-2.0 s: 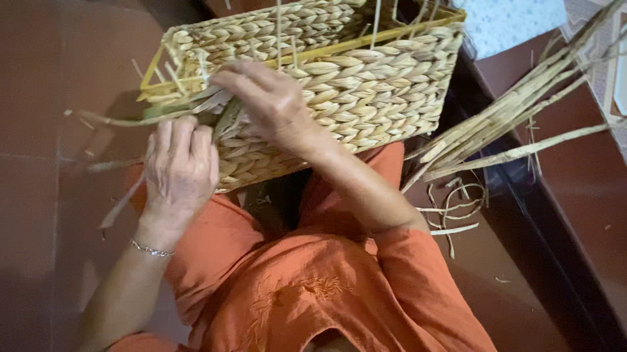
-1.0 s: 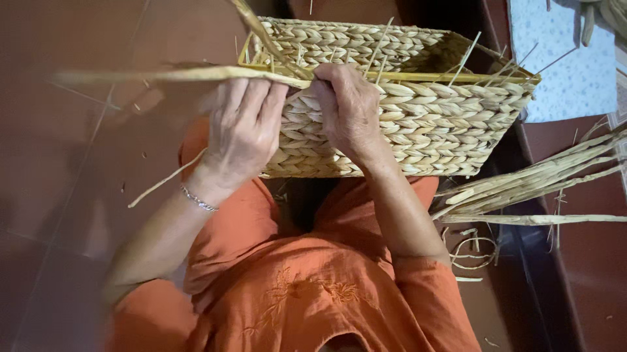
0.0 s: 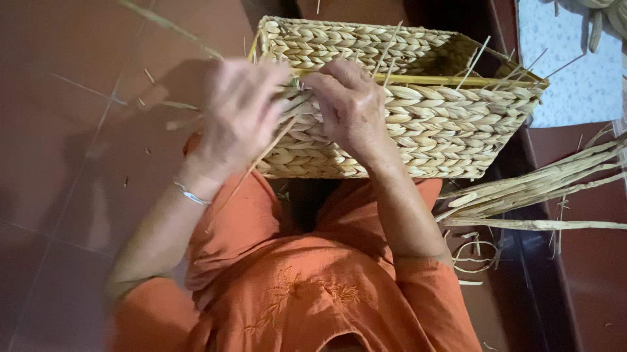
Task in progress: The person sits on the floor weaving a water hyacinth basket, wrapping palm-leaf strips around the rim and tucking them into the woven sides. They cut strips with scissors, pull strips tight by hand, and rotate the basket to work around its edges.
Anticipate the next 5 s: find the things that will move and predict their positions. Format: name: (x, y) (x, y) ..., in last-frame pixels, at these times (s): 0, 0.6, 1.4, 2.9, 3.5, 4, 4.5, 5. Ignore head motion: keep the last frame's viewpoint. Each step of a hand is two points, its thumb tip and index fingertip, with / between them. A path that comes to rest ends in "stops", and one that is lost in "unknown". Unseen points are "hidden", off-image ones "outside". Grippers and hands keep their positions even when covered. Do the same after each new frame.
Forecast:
woven water hyacinth basket: (392, 100) (391, 100) (390, 98) (387, 97) (383, 97) (383, 92) stops
left hand: (287, 101)/(286, 80) (254, 107)/(252, 108) (258, 121)/(255, 116) (278, 101)/(280, 89) (263, 121)/(252, 122) (213, 104)/(205, 84) (246, 136)/(239, 123) (175, 94)/(172, 77)
right hand: (313, 89)/(307, 79) (314, 75)/(321, 80) (309, 87)/(295, 73) (289, 84)/(284, 80) (287, 79)/(293, 80) (287, 66)/(297, 63) (297, 84)/(277, 72) (276, 104)/(272, 83)

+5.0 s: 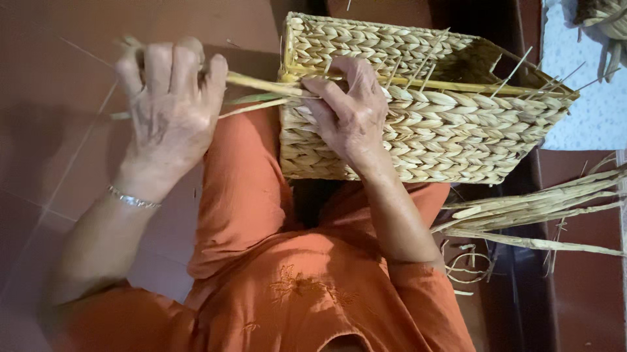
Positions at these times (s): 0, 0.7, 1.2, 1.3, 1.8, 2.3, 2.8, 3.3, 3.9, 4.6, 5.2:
woven water hyacinth basket: (416, 101) (415, 101) (414, 100) (414, 101) (413, 110) (401, 125) (410, 110) (417, 105) stops
left hand: (213, 81)/(214, 64) (298, 111)/(301, 95) (275, 75)/(283, 70) (280, 81)/(288, 77) (280, 89)/(293, 89) (261, 93)/(272, 93) (247, 78)/(248, 76) (210, 74)/(215, 79) (272, 93)/(273, 86) (265, 105)/(268, 96) (272, 133)/(269, 128)
right hand: (308, 102)/(309, 81) (313, 114)/(311, 75) (310, 117)/(302, 78) (307, 117)/(303, 78) (295, 113)/(300, 81) (280, 129)/(292, 95) (318, 116)/(328, 104) (320, 112)/(337, 91) (330, 171)/(347, 151) (307, 183)/(327, 146) (299, 98)/(290, 81)

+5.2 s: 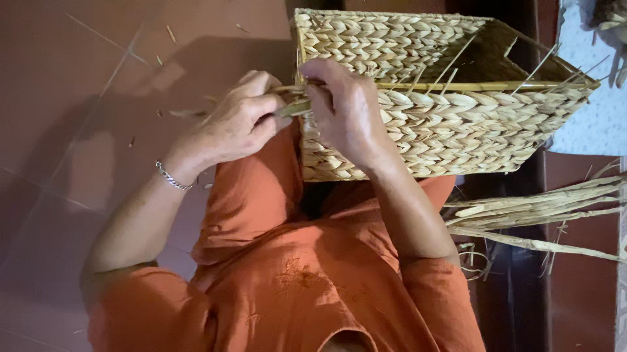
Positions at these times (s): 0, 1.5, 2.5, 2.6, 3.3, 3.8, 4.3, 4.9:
woven water hyacinth basket: (431, 96) (348, 85) (254, 116) stops
left hand: (282, 120)/(279, 115) (218, 45)/(211, 3) (202, 144)/(147, 115) (201, 138)/(158, 116) (315, 101)/(307, 96) (316, 134)/(311, 115) (275, 115)/(276, 108) (281, 113)/(284, 109)
right hand: (314, 86)/(307, 68) (368, 87)/(396, 95) (343, 109)/(346, 97) (339, 111)/(342, 97) (339, 102)/(345, 99) (331, 113)/(332, 103) (331, 108)/(331, 98) (335, 109)/(335, 100)

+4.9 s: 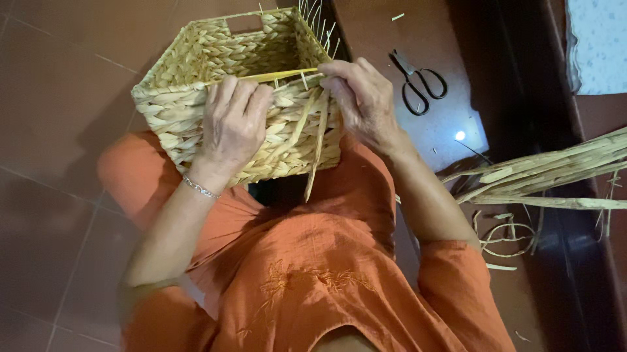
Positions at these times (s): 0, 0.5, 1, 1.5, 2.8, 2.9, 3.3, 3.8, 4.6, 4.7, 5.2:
woven water hyacinth basket: (240, 101) (238, 100) (253, 121) (238, 120) (245, 118) (247, 117) (242, 115) (235, 113) (249, 114) (253, 118) (254, 113)
long wide pale hyacinth strip: hidden hidden hidden hidden (544, 205) (544, 205) (544, 205) (544, 205) (541, 181) (543, 189) (520, 195)
thin bent hyacinth strip: hidden hidden hidden hidden (459, 152) (460, 166) (472, 172) (493, 181) (536, 154) stops
thick dark-tipped hyacinth strip: hidden hidden hidden hidden (522, 154) (523, 170) (526, 147) stops
left hand: (267, 97)/(267, 91) (269, 110)/(262, 113) (210, 127)/(218, 124) (183, 130)/(188, 124) (185, 144)/(189, 134) (184, 143)/(189, 135) (173, 138)/(181, 127) (168, 136)/(171, 132) (204, 142)/(205, 137) (212, 149)/(217, 146) (344, 194)/(348, 163)
right hand: (322, 85)/(319, 74) (313, 85)/(320, 82) (313, 136)/(282, 118) (451, 187)/(460, 194) (421, 156)/(420, 153) (438, 173)/(436, 173) (478, 180)/(479, 179) (463, 171)/(465, 178) (471, 174)/(476, 174) (466, 175)/(473, 172) (391, 169)/(382, 167)

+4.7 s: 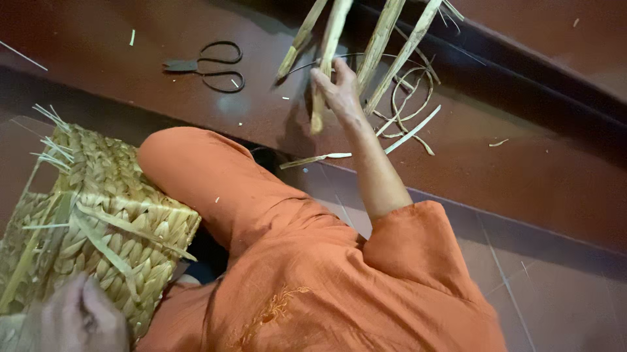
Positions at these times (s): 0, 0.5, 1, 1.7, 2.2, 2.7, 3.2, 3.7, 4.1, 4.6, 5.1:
woven water hyacinth basket: (93, 230) (62, 241) (62, 241) (62, 241) (62, 241) (62, 241) (50, 234) (44, 241) (54, 234) (57, 231) (50, 236)
long wide pale hyacinth strip: (333, 34) (270, 89) (219, 121) (119, 217) (138, 213) outside outside outside (12, 321) (29, 312) (29, 310)
left hand: (88, 288)/(89, 281) (215, 205)/(186, 185) (144, 251)/(137, 241) outside outside outside (33, 251)/(25, 254) (80, 179)/(69, 180) (100, 171)/(94, 172) (154, 197)/(138, 177) (160, 208)/(146, 209)
right hand: (311, 70)/(316, 60) (226, 148)/(225, 151) (267, 76)/(263, 83) (235, 85)/(233, 91) (241, 55)/(238, 62) (191, 73)/(185, 63) (78, 161)/(50, 156) (105, 164)/(91, 161) (101, 152)/(94, 152) (81, 152)/(41, 146) (98, 161)/(64, 174)

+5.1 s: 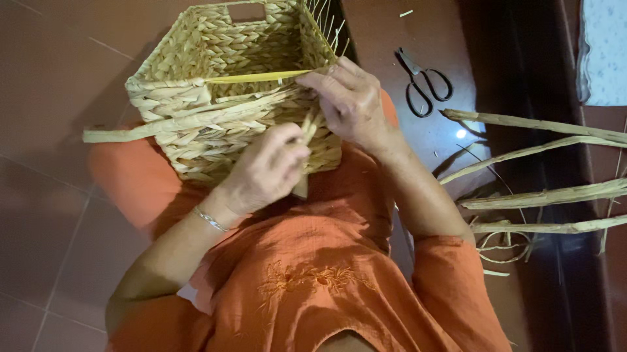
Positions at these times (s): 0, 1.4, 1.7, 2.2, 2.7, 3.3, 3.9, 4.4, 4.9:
long wide pale hyacinth strip: (176, 124) (162, 136) (163, 143) (206, 134) (188, 133) (191, 119) stops
left hand: (304, 153)/(302, 147) (289, 108)/(295, 93) (287, 121)/(294, 104) (275, 64)/(286, 55) (291, 79)/(301, 79) (252, 55)/(237, 69) (257, 68)/(273, 53) (277, 83)/(292, 79) (248, 75)/(256, 77)
right hand: (320, 88)/(303, 77) (305, 119)/(316, 112) (310, 121)/(316, 116) (298, 117)/(316, 118) (303, 115)/(307, 111) (309, 96)/(325, 52) (307, 94)/(304, 60) (296, 91)/(299, 61) (315, 79)/(306, 61)

